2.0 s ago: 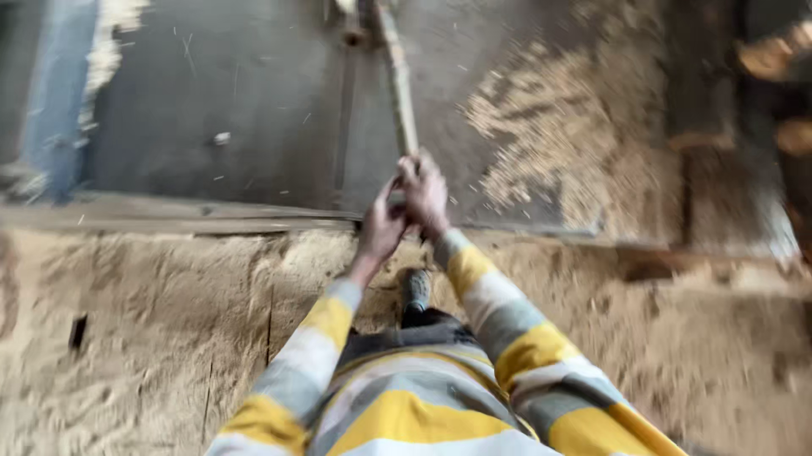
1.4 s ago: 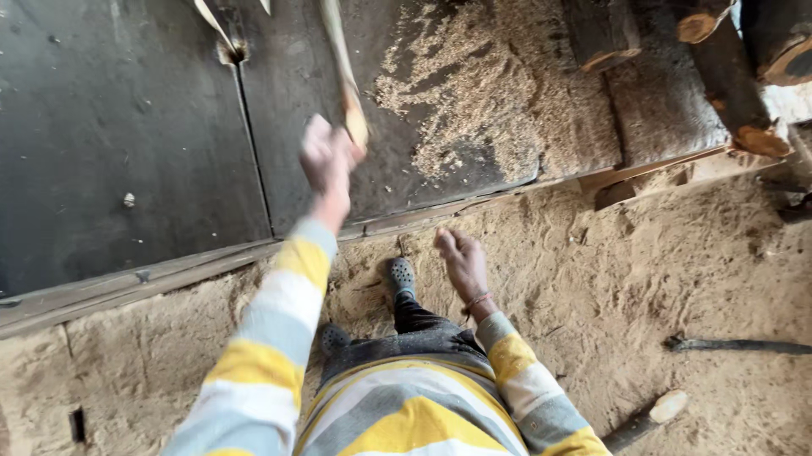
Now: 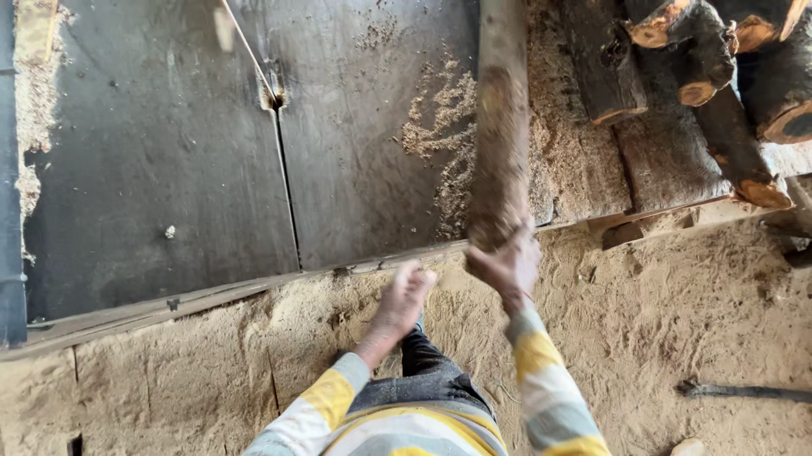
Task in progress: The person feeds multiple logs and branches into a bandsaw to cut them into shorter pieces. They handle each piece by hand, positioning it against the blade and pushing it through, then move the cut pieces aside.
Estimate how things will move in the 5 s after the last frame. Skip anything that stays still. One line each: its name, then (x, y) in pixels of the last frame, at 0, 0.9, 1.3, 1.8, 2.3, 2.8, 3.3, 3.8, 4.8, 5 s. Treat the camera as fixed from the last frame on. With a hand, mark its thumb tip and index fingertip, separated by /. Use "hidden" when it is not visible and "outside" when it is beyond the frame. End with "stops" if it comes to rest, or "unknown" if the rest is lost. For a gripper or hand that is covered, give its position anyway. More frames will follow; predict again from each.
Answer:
long straight log: (502, 120) (469, 186) (437, 198) (422, 195) (416, 164) (392, 228) (308, 340) (194, 350) (96, 319) (120, 317)
left hand: (432, 272)/(423, 269) (436, 282)/(433, 289) (409, 295)/(439, 299) (420, 284)/(421, 271) (458, 322)/(427, 297) (397, 441)/(410, 384) outside outside outside outside/(78, 441)
right hand: (469, 250)/(537, 212) (471, 271)/(456, 273) (421, 298)/(474, 275) (482, 260)/(461, 262) (452, 272)/(437, 271) (410, 359)/(408, 346) outside/(313, 449) outside/(177, 438) (10, 418)/(92, 372) (43, 397)/(116, 350)

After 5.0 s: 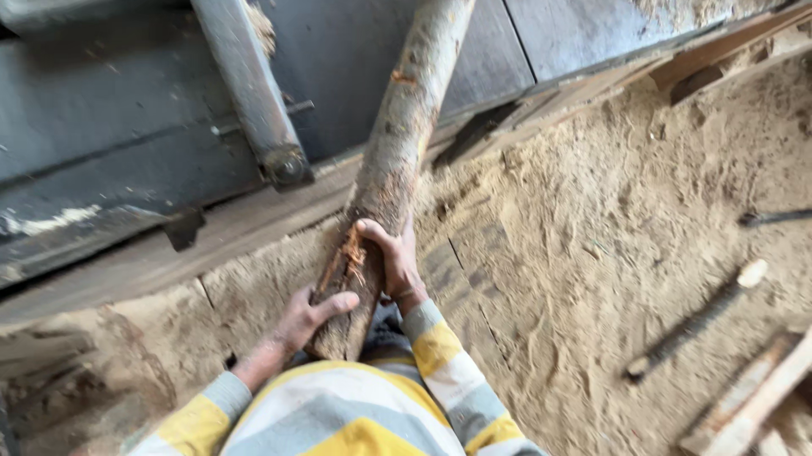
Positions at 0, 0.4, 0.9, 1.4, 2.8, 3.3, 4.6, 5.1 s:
long straight log: (396, 158) (400, 144) (396, 89) (374, 14) hidden hidden hidden hidden
left hand: (350, 299)/(351, 289) (373, 261)/(368, 259) (382, 190)/(386, 201) (389, 81)/(358, 90) outside/(657, 12) outside (709, 83)/(647, 78) (717, 68)/(667, 72)
right hand: (363, 224)/(385, 197) (381, 187)/(391, 174) (378, 122)/(380, 128) (364, 11)/(380, 4) outside outside (764, 89)/(771, 46) (690, 66)/(654, 66)

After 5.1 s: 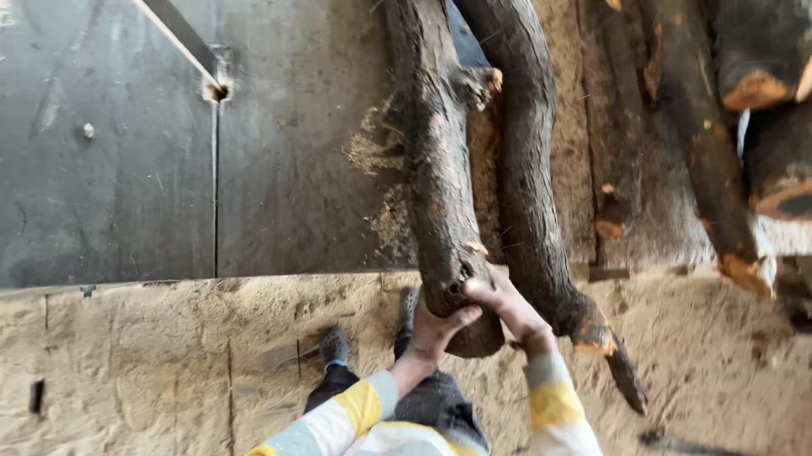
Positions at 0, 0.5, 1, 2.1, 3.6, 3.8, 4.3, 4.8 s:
dark knobby log with branch stubs: (440, 165) (318, 202) (228, 356) (160, 334) (203, 281) (198, 270) (247, 259) (266, 242)
left hand: (475, 308)/(458, 277) (305, 338)/(317, 307) outside outside/(234, 435) (290, 423)/(280, 362) (276, 399)/(279, 341) outside outside
right hand: (472, 283)/(470, 256) (338, 287)/(324, 270) outside/(247, 431) (254, 406)/(262, 375) (285, 342)/(293, 315) (271, 313)/(280, 283) (293, 305)/(293, 289) (309, 284)/(309, 280)

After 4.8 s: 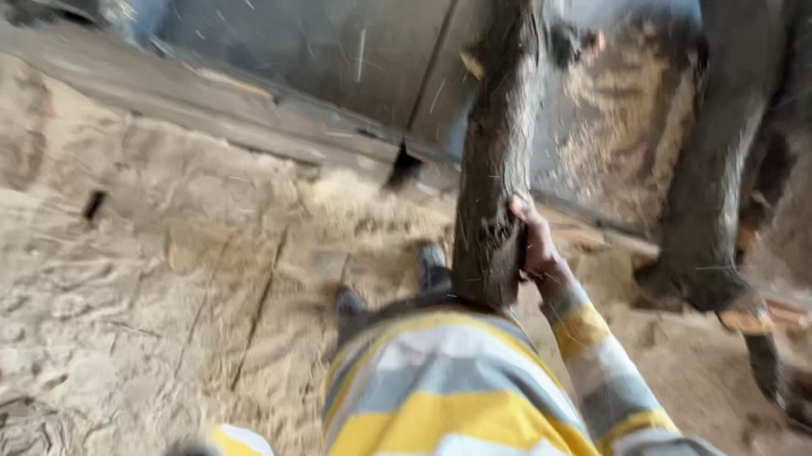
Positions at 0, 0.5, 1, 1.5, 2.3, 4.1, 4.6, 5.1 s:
dark knobby log with branch stubs: (499, 146) (516, 140) (419, 187) (411, 139) (475, 122) (520, 50) hidden hidden
left hand: (259, 236)/(219, 201) (465, 231)/(478, 236) (333, 313)/(354, 309) (388, 243)/(406, 244) (509, 217)/(455, 172) (510, 46)/(468, 63) (516, 204)/(515, 207) (619, 338)/(600, 336)
right hand: (516, 199)/(495, 198) (506, 231)/(517, 192) (366, 318)/(416, 267) (395, 295)/(437, 234) (474, 229)/(518, 166) (508, 41)/(545, 3) (556, 203)/(585, 183) (811, 391)/outside

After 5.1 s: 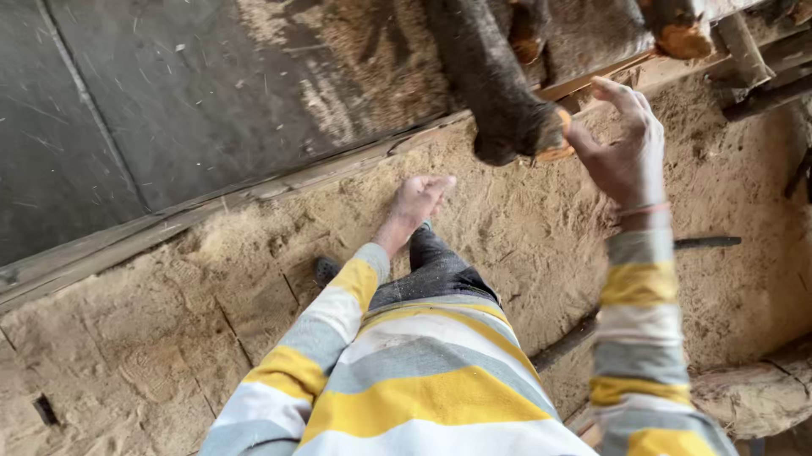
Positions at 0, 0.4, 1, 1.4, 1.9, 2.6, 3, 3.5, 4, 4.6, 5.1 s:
long curved forked branch: (482, 70) (436, 83) (380, 74) (344, 135) (311, 148) (101, 173) (62, 153) (34, 115) outside outside outside
left hand: (451, 183)/(446, 189) (418, 147)/(437, 148) (346, 167)/(368, 196) (359, 241)/(382, 237) (322, 227)/(364, 208) (206, 312)/(207, 266) (264, 235)/(176, 246) (241, 217)/(164, 208) (112, 149)/outside outside outside
right hand: (568, 119)/(591, 87) (526, 193)/(526, 124) (439, 228)/(432, 169) (437, 316)/(424, 251) (478, 322)/(452, 272) (289, 270)/(273, 214) (245, 255)/(231, 200) (218, 224)/(206, 168) (56, 126)/(62, 110) (34, 236)/(51, 244) (20, 209)/(27, 213)

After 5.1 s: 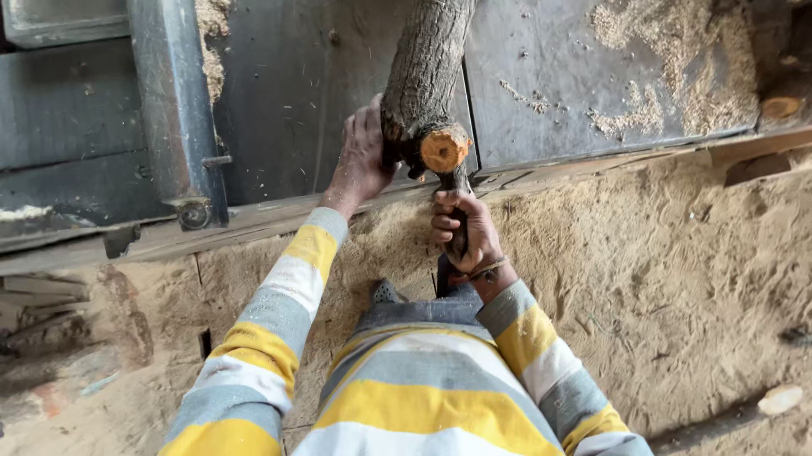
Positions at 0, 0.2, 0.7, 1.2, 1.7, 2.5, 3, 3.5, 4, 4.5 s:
long curved forked branch: (425, 70) (425, 60) (395, 23) (388, 29) (381, 34) (370, 10) outside outside hidden hidden
short bent log with orange cuts: outside outside outside outside outside outside outside outside outside (511, 154)
left hand: (394, 150)/(382, 96) (393, 141)/(381, 85) (381, 104)/(356, 39) (313, 123)/(306, 137) (263, 216)/(269, 208) (393, 97)/(393, 107) (402, 103)/(407, 115) (541, 151)/(534, 147) (512, 141)/(508, 141) (462, 261)/(488, 255)
right hand: (448, 197)/(449, 200) (449, 184)/(455, 190) (427, 117)/(431, 127) outside (195, 163)/(196, 176) (507, 219)/(495, 219) outside outside (633, 66)/(654, 41) (513, 286)/(545, 223)

